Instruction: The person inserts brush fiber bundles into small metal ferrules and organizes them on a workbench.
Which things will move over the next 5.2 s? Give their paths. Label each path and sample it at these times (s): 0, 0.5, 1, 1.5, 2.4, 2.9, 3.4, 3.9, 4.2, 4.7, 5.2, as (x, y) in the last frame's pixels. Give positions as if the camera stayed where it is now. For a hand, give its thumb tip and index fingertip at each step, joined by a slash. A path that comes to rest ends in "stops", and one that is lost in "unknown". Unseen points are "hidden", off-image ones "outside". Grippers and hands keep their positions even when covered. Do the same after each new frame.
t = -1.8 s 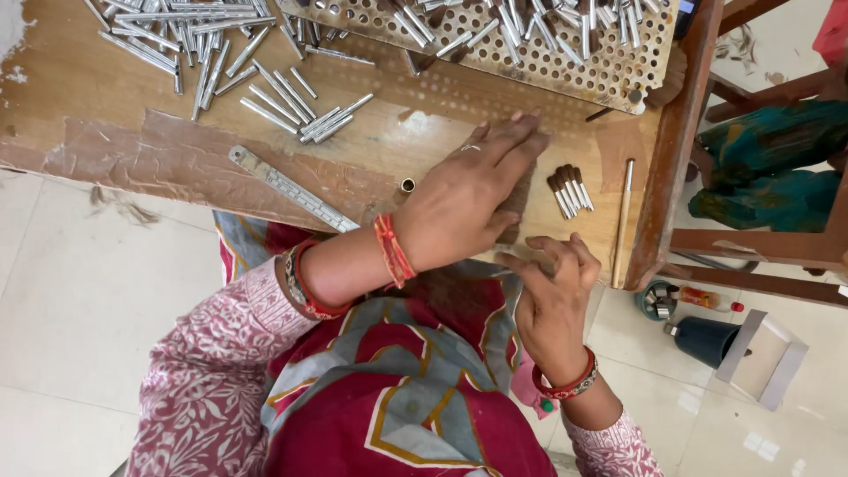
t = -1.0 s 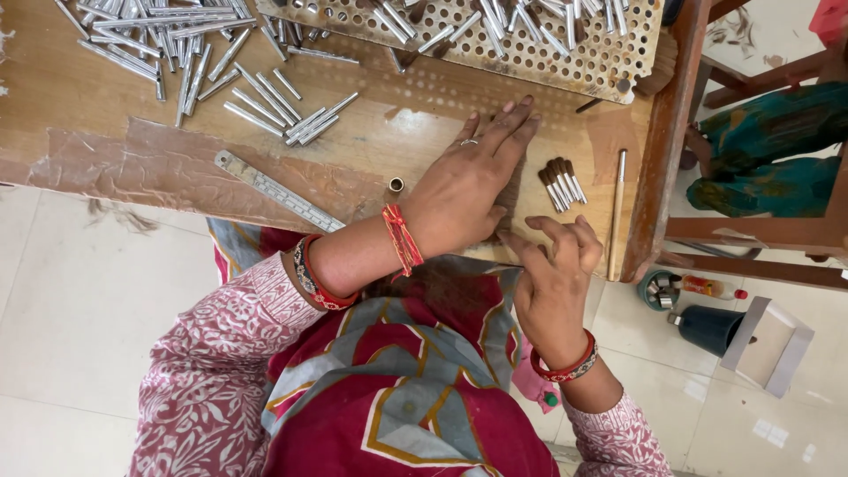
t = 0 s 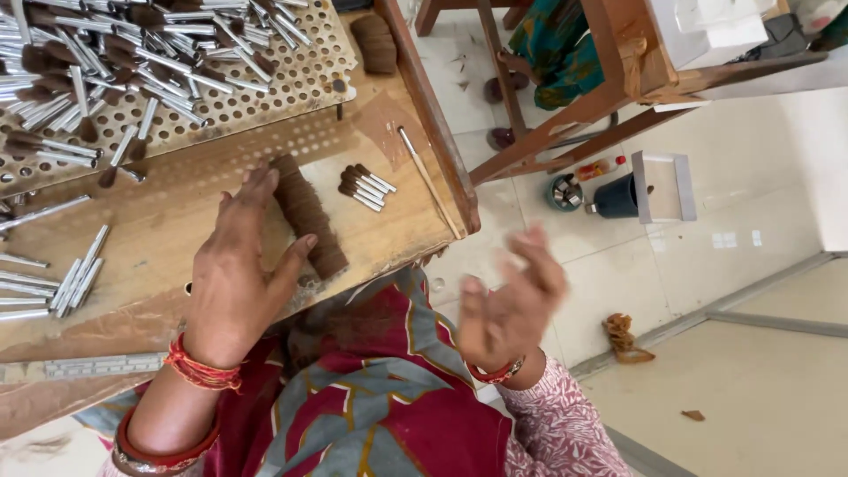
small brass shaping cup: (189, 288) (189, 288) (189, 288) (189, 288) (189, 288) (189, 288) (189, 288) (189, 288) (199, 300) (280, 339) (287, 344)
brown fiber tuft: hidden hidden hidden hidden hidden (321, 327) (330, 334) (335, 327) (312, 315) (303, 326) (298, 340)
left hand: (308, 241)/(269, 173) (315, 262)/(265, 174) (314, 269)/(273, 176) (314, 262)/(284, 172) (269, 303)/(215, 247) (311, 339)/(306, 325) (320, 340)/(325, 341) (232, 361)/(229, 356) (193, 321)/(170, 302) (266, 359)/(255, 338) (279, 361)/(268, 340)
right hand: (474, 278)/(499, 256) (372, 289)/(333, 281) (343, 292)/(326, 279) (345, 289)/(331, 285) (346, 302)/(324, 290) (335, 329)/(330, 324) (332, 351)/(318, 330) (340, 326)/(334, 323) (319, 318)/(317, 308) (315, 324)/(310, 314) (304, 351)/(288, 318)

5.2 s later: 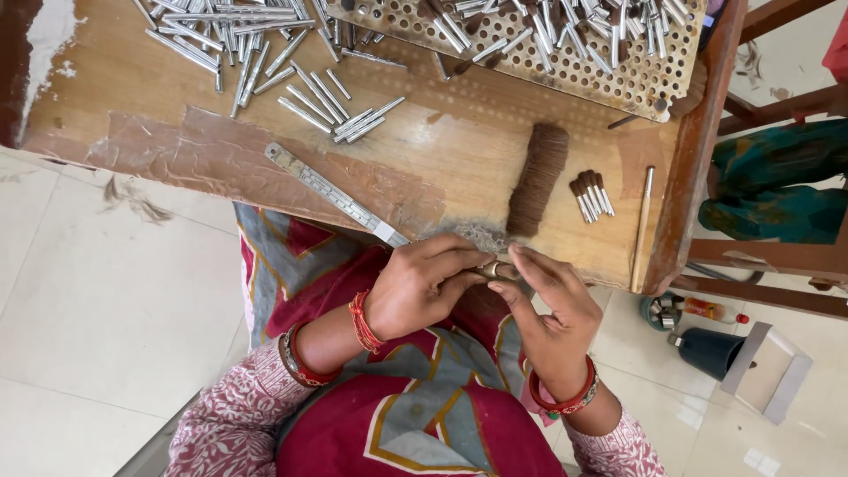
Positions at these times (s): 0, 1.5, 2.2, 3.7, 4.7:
small brass shaping cup: (492, 269) (497, 256) (498, 249) (489, 256) (496, 244)
silver metal ferrule: (366, 129) (391, 154) (431, 191) hidden (376, 127)
brown fiber tuft: (506, 272) hidden hidden (478, 280) hidden
left hand: (473, 277)/(486, 256) (371, 158)/(364, 145) (418, 203)/(410, 188) (458, 292)/(470, 264) (484, 267)/(474, 235)
right hand: (499, 284)/(515, 250) (491, 262)/(499, 249) (490, 256)/(497, 241) (490, 291)/(499, 278) (503, 255)/(506, 239)

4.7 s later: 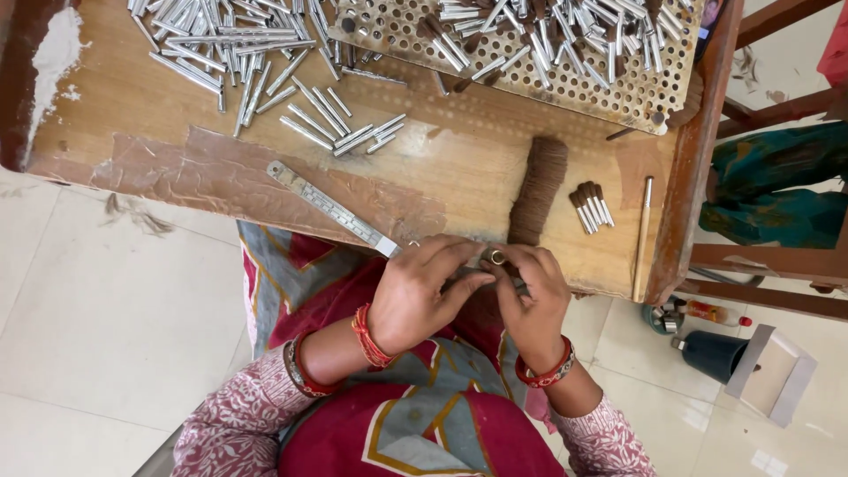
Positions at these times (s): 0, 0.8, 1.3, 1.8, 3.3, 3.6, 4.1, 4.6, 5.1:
silver metal ferrule: (380, 144) (380, 144) (380, 144) (380, 144) (380, 144) (380, 144) (432, 201) (490, 264) (498, 307)
brown fiber tuft: hidden hidden (497, 258) hidden (491, 306) (481, 309) (492, 301) (500, 290) (506, 312)
left hand: (485, 280)/(475, 249) (487, 273)/(484, 253) (479, 272)/(482, 251) (488, 281)/(483, 255) (480, 309)/(478, 310) (480, 315)/(477, 314) (391, 157)/(383, 157) (475, 279)/(499, 239) (483, 291)/(488, 286)
right hand: (503, 267)/(506, 251) (498, 271)/(498, 249) (493, 270)/(498, 244) (510, 264)/(509, 256) (490, 318)/(493, 288) (491, 317)/(488, 301) (505, 311)/(501, 296) (512, 304)/(511, 293) (517, 310)/(520, 303)

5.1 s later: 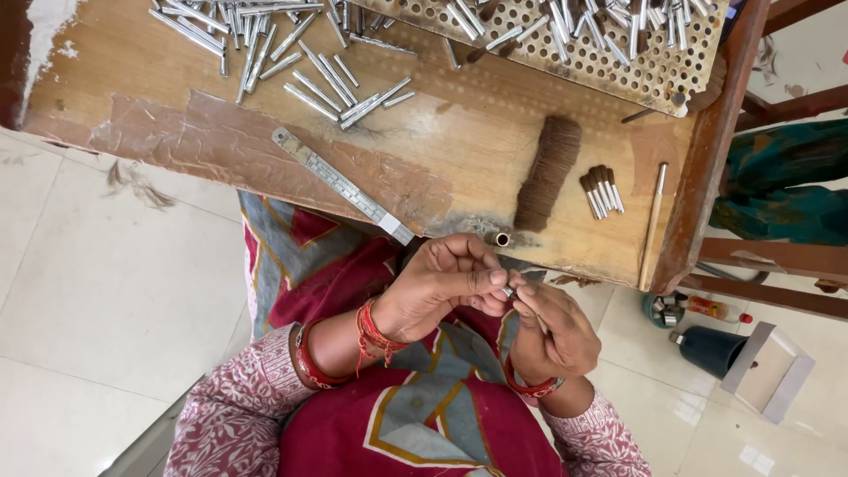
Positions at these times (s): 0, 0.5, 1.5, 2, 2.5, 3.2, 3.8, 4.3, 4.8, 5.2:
silver metal ferrule: (505, 290) (503, 287) (505, 279) (507, 284) (511, 277) (496, 263) (468, 200) (482, 211) (494, 221) (504, 218)
brown fiber tuft: (513, 295) (510, 292) (520, 295) (521, 290) (522, 285) hidden hidden hidden hidden (515, 210)
wooden stick with metal tip: (652, 225) (652, 225) (652, 225) (652, 225) (652, 225) (652, 225) (665, 218) (533, 267) (526, 270) (666, 221)
left hand: (490, 273)/(495, 268) (490, 271)/(493, 268) (491, 272)/(492, 261) (490, 270)/(492, 265) (490, 271)/(493, 261) (493, 281)/(501, 258) (463, 203)/(469, 191) (477, 212)/(479, 203) (493, 231)/(493, 220) (498, 232)/(504, 211)
right hand: (525, 295)/(528, 287) (516, 293)/(522, 281) (503, 305)/(538, 248) (526, 298)/(530, 275) (511, 310)/(543, 278) (512, 284)/(524, 271) (658, 221)/(679, 192) (524, 268)/(521, 243) (519, 266)/(518, 243) (662, 237)/(680, 207)

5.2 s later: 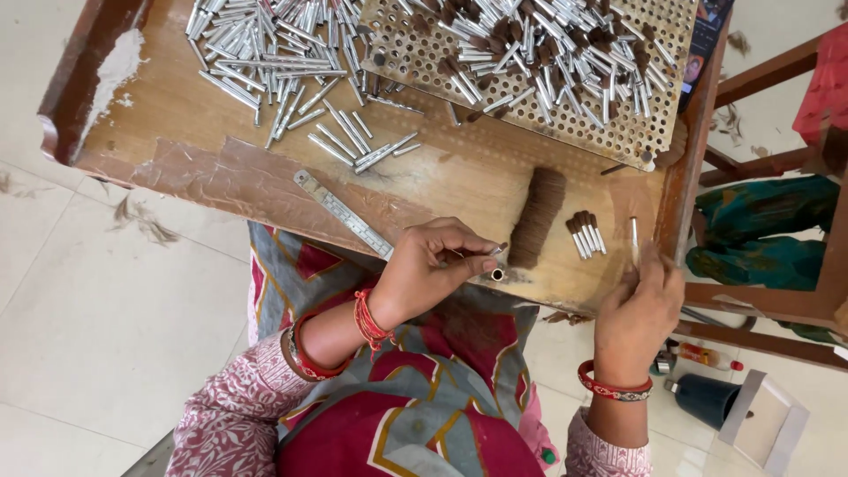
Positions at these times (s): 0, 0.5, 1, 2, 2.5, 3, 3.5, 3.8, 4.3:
silver metal ferrule: (494, 250) (508, 290) (510, 299) (446, 283) (418, 276) (413, 275) (431, 285) (448, 292) (470, 303)
brown fiber tuft: (504, 245) hidden hidden hidden (402, 267) (398, 266) (425, 275) (454, 282) hidden
wooden stick with metal tip: (636, 258) (658, 264) stops
left hand: (489, 264)/(495, 246) (504, 301)/(503, 289) (500, 316)/(501, 303) (437, 331)/(448, 314) (391, 269)/(398, 243) (389, 272)/(402, 243) (445, 296)/(447, 287) (455, 307)/(461, 290) (471, 321)/(469, 314)
right hand: (634, 272)/(647, 246) (512, 298)/(514, 283) (518, 302)/(520, 295) (479, 303)/(481, 287) (437, 285)/(439, 269) (435, 285)/(435, 271) (452, 310)/(461, 300) (486, 302)/(485, 283) (484, 300)/(484, 297)

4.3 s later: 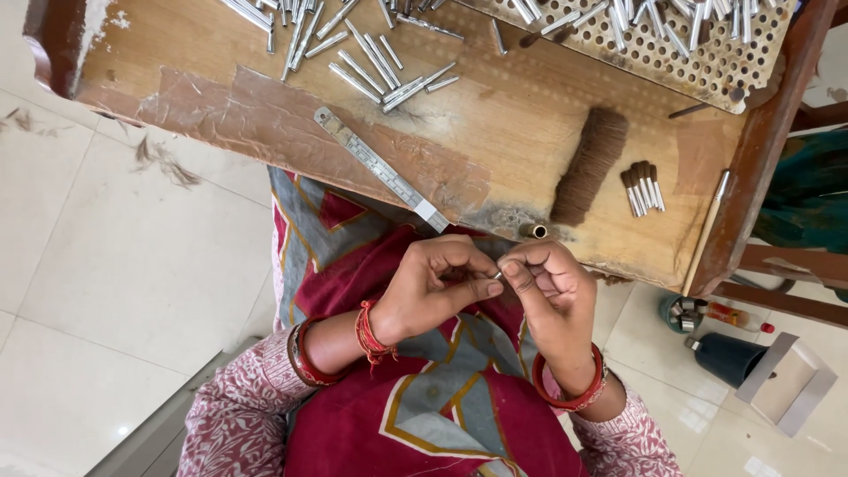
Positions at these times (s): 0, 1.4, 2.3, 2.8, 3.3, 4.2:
silver metal ferrule: (498, 274) (694, 146) stops
brown fiber tuft: hidden hidden hidden hidden (572, 236) (549, 268)
left hand: (495, 289)/(493, 281) (575, 195)/(585, 191) (574, 213)/(585, 199) (574, 219)/(580, 202) (587, 201)/(596, 187) (542, 273)/(546, 268)
right hand: (510, 267)/(510, 263) (608, 258)/(592, 226) (588, 249)/(586, 233) (591, 247)/(590, 231) (581, 249)/(585, 233) (560, 284)/(565, 273)

